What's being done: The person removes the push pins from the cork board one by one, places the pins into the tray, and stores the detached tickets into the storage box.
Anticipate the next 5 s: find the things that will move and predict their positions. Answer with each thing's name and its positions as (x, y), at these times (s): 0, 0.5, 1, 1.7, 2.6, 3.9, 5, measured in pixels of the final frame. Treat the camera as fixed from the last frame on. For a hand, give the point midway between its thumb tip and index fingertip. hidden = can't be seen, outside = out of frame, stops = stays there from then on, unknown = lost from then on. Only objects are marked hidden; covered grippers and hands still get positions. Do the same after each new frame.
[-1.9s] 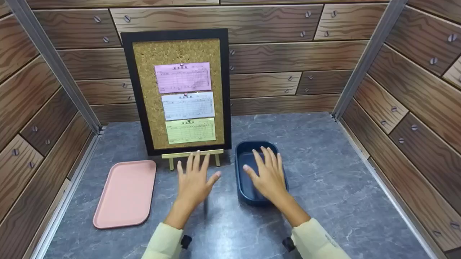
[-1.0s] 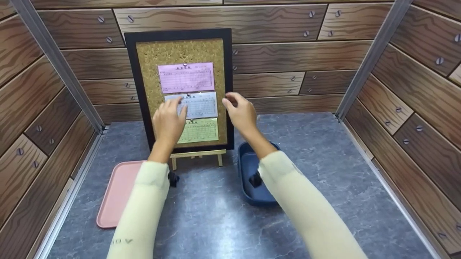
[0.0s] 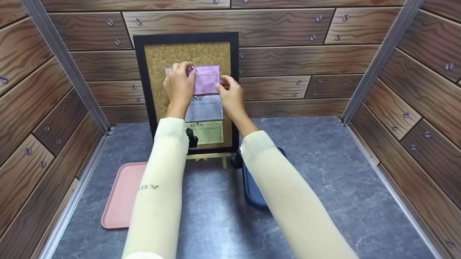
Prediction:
pink ticket: (196, 80) (196, 80) (196, 80) (196, 80) (196, 80) (229, 93) (271, 142)
left hand: (202, 74) (201, 73) (200, 74) (202, 73) (202, 76) (182, 128) (162, 181)
right hand: (226, 86) (223, 86) (226, 82) (223, 87) (223, 86) (260, 101) (296, 155)

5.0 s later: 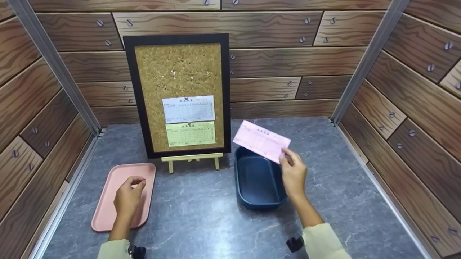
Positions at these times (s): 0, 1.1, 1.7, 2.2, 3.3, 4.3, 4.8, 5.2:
pink ticket: (261, 142) (259, 167) (254, 173) (253, 179) (253, 179) hidden hidden hidden
left hand: (153, 182) (151, 191) (151, 192) (155, 183) (180, 140) (191, 109) (194, 105) (195, 104)
right hand: (286, 155) (278, 175) (274, 181) (272, 176) (244, 136) (221, 111) stops

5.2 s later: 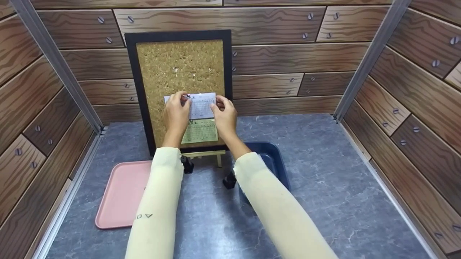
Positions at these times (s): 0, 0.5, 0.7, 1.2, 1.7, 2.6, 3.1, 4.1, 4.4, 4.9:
left hand: (197, 101) (197, 101) (197, 101) (197, 101) (197, 101) (197, 100) (198, 101) (197, 101) (199, 103) (195, 113)
right hand: (221, 105) (219, 105) (217, 102) (210, 103) (213, 103) (219, 109) (219, 109) (219, 109) (220, 108) (227, 108)

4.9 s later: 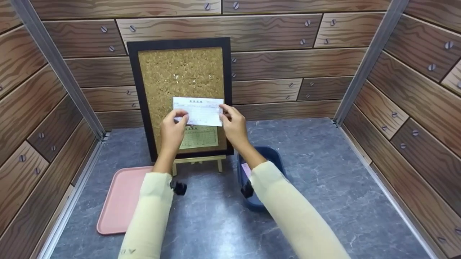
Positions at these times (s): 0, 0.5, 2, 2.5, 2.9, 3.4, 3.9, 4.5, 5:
pale blue-white ticket: (198, 112) (218, 121) (269, 167) (267, 174) (260, 181) (257, 175) stops
left hand: (195, 119) (182, 137) (154, 193) (150, 198) (150, 200) (154, 191) (167, 172) (184, 152) (192, 137)
right hand: (227, 114) (250, 124) (289, 173) (283, 176) (276, 184) (272, 179) (257, 166) (241, 155) (231, 143)

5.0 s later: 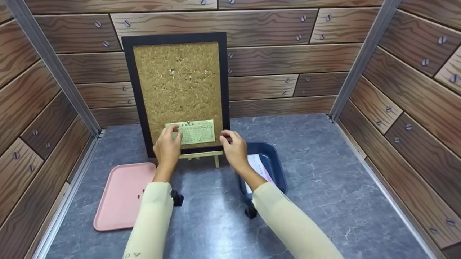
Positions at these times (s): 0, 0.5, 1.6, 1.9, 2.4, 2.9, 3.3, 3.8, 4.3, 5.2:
light green ticket: (191, 132) (191, 132) (192, 133) (192, 133) (192, 134) (192, 133) (192, 134) (192, 134) (193, 134) (228, 137)
left hand: (189, 133) (196, 126) (197, 126) (197, 127) (197, 126) (197, 126) (197, 128) (197, 130) (198, 135) (173, 160)
right hand: (228, 138) (221, 130) (215, 130) (215, 132) (216, 132) (216, 131) (217, 131) (217, 130) (220, 131) (250, 135)

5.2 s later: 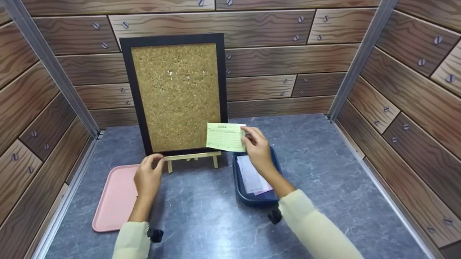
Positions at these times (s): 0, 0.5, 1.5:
light green ticket: (226, 137) (243, 145) (259, 167)
left hand: (172, 161) (159, 176) (149, 193)
right hand: (248, 136) (268, 145) (281, 166)

